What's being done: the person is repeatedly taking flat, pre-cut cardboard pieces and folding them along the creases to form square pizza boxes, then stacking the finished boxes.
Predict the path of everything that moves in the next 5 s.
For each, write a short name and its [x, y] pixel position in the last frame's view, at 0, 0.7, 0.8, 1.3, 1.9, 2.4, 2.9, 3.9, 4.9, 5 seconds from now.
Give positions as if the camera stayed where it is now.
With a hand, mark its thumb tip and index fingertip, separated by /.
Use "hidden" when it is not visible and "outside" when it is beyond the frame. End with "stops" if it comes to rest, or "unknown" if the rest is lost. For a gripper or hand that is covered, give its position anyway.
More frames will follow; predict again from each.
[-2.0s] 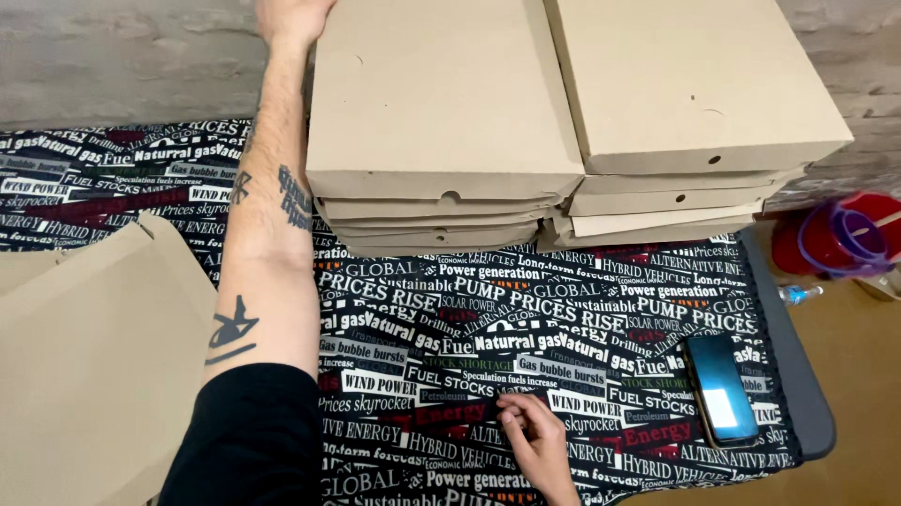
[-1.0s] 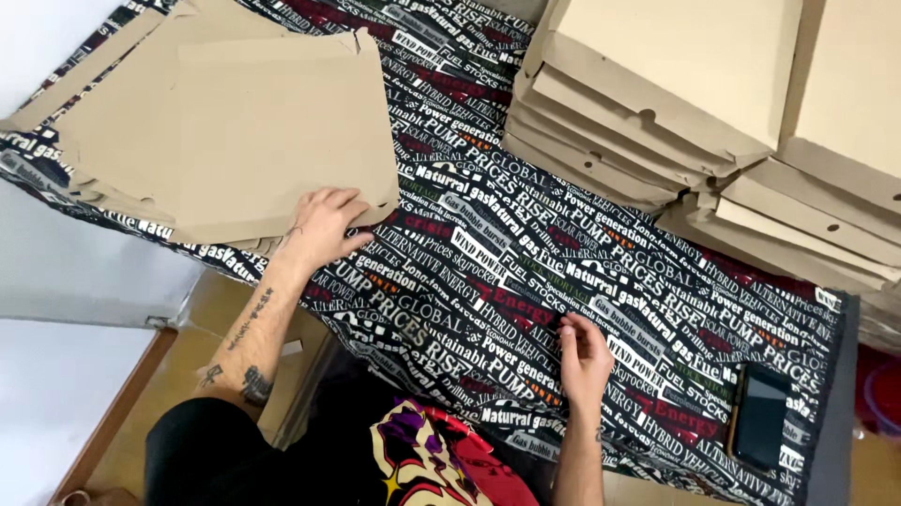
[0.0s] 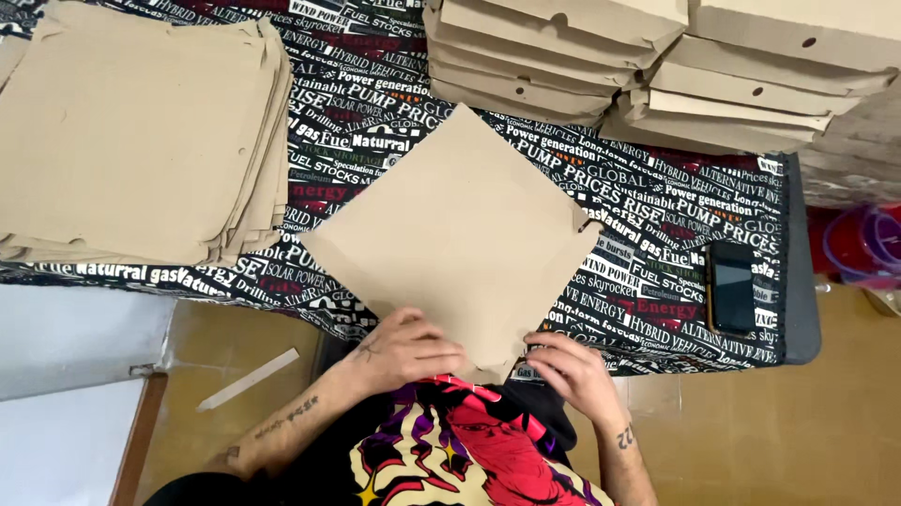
brown cardboard pizza box base: [453, 239] [556, 235] [554, 228] [548, 211] [517, 209] [489, 209] [549, 255] [552, 211] [593, 233] [586, 231]
left hand: [447, 366]/[456, 362] [453, 329]/[453, 321] [454, 305]/[450, 302] [464, 293]/[464, 292] [382, 246]/[389, 241] [442, 292]/[454, 279] [485, 371]/[474, 356] [478, 294]/[480, 293] [220, 199]/[217, 198] [205, 200]/[204, 199]
right hand: [529, 360]/[524, 354] [513, 318]/[516, 316] [505, 308]/[508, 306] [495, 295]/[494, 293] [519, 325]/[514, 302] [559, 305]/[545, 296] [517, 355]/[530, 358] [506, 305]/[506, 303] [542, 312]/[539, 307] [531, 312]/[526, 309]

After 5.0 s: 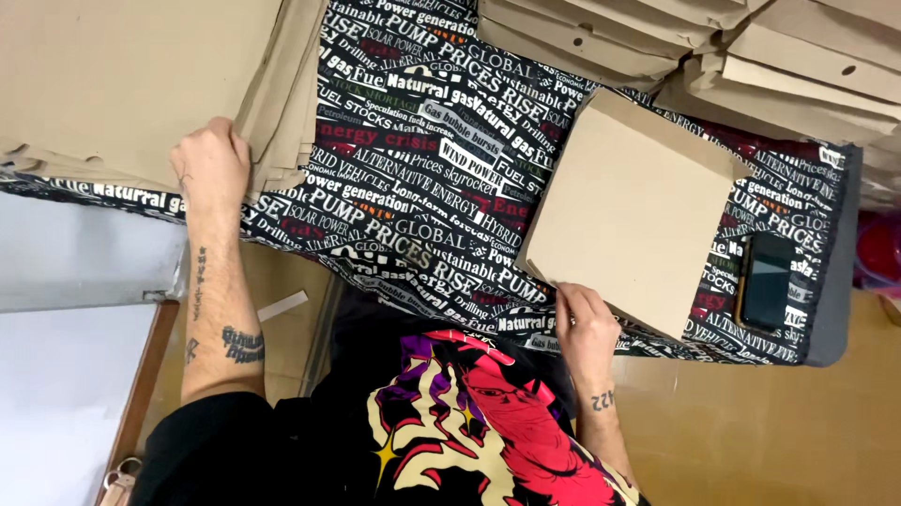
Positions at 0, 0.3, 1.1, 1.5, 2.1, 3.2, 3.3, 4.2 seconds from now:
brown cardboard pizza box lid: [141, 56] [137, 50] [136, 72] [400, 143] [393, 136] [398, 134] [400, 135] [380, 124]
left hand: [232, 134]/[231, 133] [241, 131]/[235, 129] [221, 123]/[227, 140] [376, 268]/[386, 259] [339, 281]/[327, 278] [345, 270]/[343, 269] [347, 271]/[344, 270] [285, 246]/[282, 244]
right hand: [560, 290]/[555, 286] [559, 284]/[557, 280] [505, 287]/[509, 274] [435, 267]/[439, 226] [426, 246]/[437, 240] [418, 251]/[426, 245] [418, 251]/[425, 244] [486, 247]/[515, 213]

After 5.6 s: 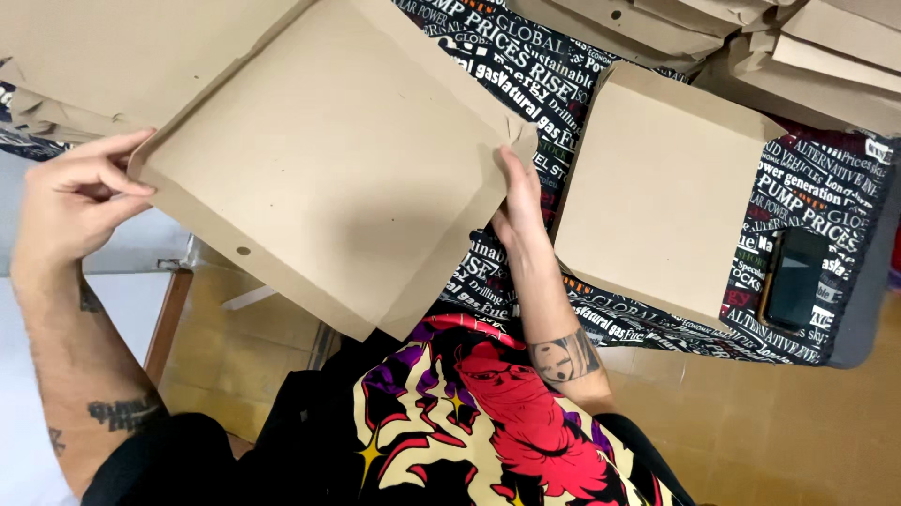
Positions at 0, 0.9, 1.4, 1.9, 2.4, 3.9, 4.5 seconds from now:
brown cardboard pizza box base: [664, 193] [664, 193] [664, 193] [664, 193] hidden [621, 182] [535, 222]
brown cardboard pizza box lid: [335, 162] [365, 158] [369, 158] [402, 156] [654, 212] outside [649, 156]
left hand: [156, 193]/[145, 191] [174, 193]/[165, 193] [185, 191]/[177, 190] [219, 180]/[210, 182] [468, 207]/[464, 210] [506, 181]/[514, 148] [501, 182]/[513, 155]
right hand: [502, 150]/[506, 144] [579, 136]/[556, 117] [594, 137]/[568, 116] [626, 143]/[604, 124] [785, 288]/[748, 254] [820, 318]/[884, 334] [595, 252]/[627, 213]

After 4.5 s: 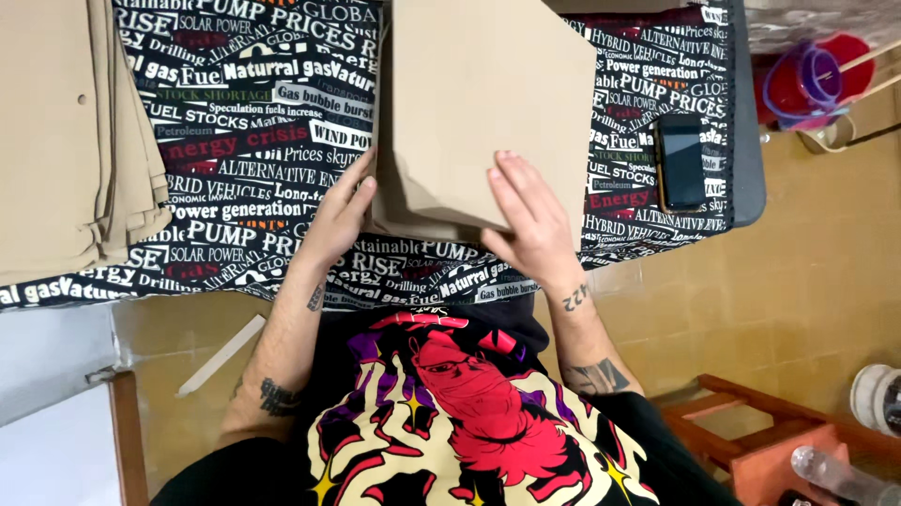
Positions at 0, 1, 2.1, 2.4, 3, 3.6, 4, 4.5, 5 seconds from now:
brown cardboard pizza box base: [422, 204] [486, 132] [495, 134] [484, 138] [468, 160] outside outside outside hidden
brown cardboard pizza box lid: [489, 105] [493, 123] [496, 130] [484, 134] [468, 153] outside outside outside hidden
left hand: [368, 179]/[372, 146] [390, 248]/[345, 165] outside/[400, 12] outside [333, 73]/[294, 8] [348, 113]/outside outside outside outside
right hand: [480, 217]/[488, 170] [463, 244]/[471, 185] [581, 222]/[584, 209] [576, 225]/[587, 206] [627, 231]/[635, 201] [679, 31]/outside outside outside [664, 170]/[713, 166]

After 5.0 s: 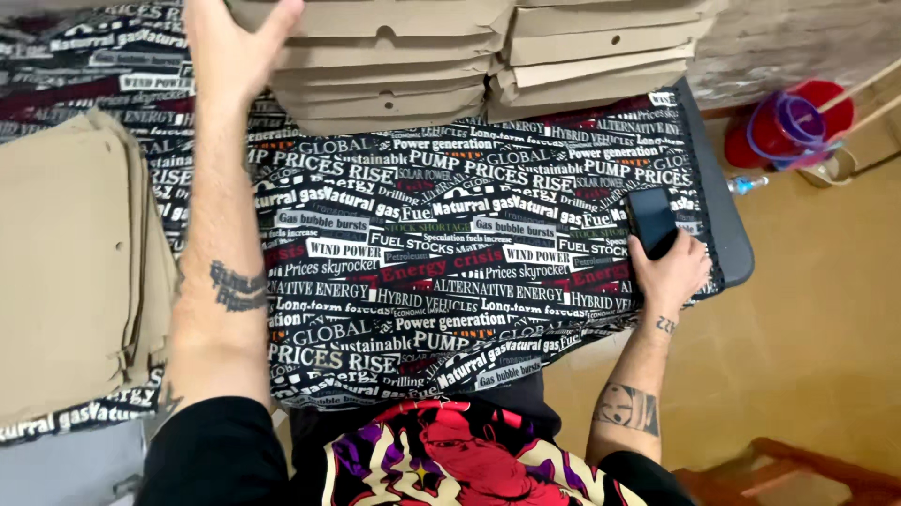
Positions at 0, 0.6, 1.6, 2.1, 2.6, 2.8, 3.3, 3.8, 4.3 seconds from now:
brown pre-cut cardboard sheet: [56, 267] outside [159, 290] [404, 289] [437, 236] [445, 230] [441, 229] [416, 229] [420, 232]
left hand: outside [114, 319]/[91, 321] [253, 367]/[256, 372] [400, 427]/[407, 413] [365, 358]/[360, 351] [379, 347]/[376, 345] [368, 340]/[370, 335] [303, 333]/[307, 332] [329, 332]/[325, 322]
right hand: [633, 239]/[680, 230] [634, 237]/[675, 221] [502, 301]/[503, 283] [463, 390]/[465, 375] [466, 335]/[472, 332] [463, 335]/[468, 332] [466, 345]/[466, 323] [534, 318]/[528, 305] [518, 325]/[522, 325]

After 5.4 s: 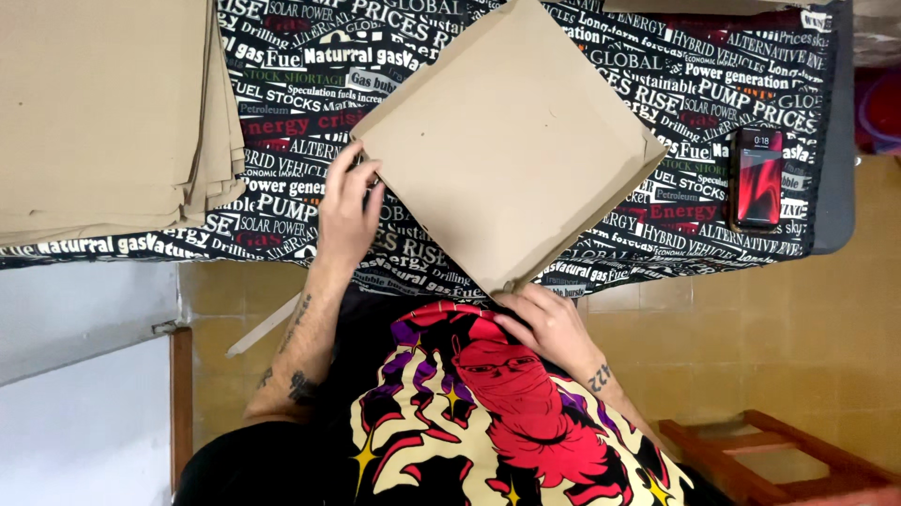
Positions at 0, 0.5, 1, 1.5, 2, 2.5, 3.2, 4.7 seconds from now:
brown pre-cut cardboard sheet: [507, 143] [502, 145] [507, 140] [507, 138] [507, 137] [515, 161] [517, 196] [515, 206]
left hand: [378, 176]/[379, 162] [505, 314]/[489, 301] [485, 311]/[480, 306] [497, 290]/[492, 288] [502, 288]/[496, 272] [496, 334]/[514, 315] [443, 54]/[445, 62] [452, 76]/[456, 73]
right hand: [493, 316]/[494, 300] [528, 277]/[533, 262] [511, 267]/[536, 257] [514, 263]/[535, 253] [516, 266]/[519, 259] [604, 244]/[639, 226] [634, 231]/[637, 189] [646, 145]/[633, 138]

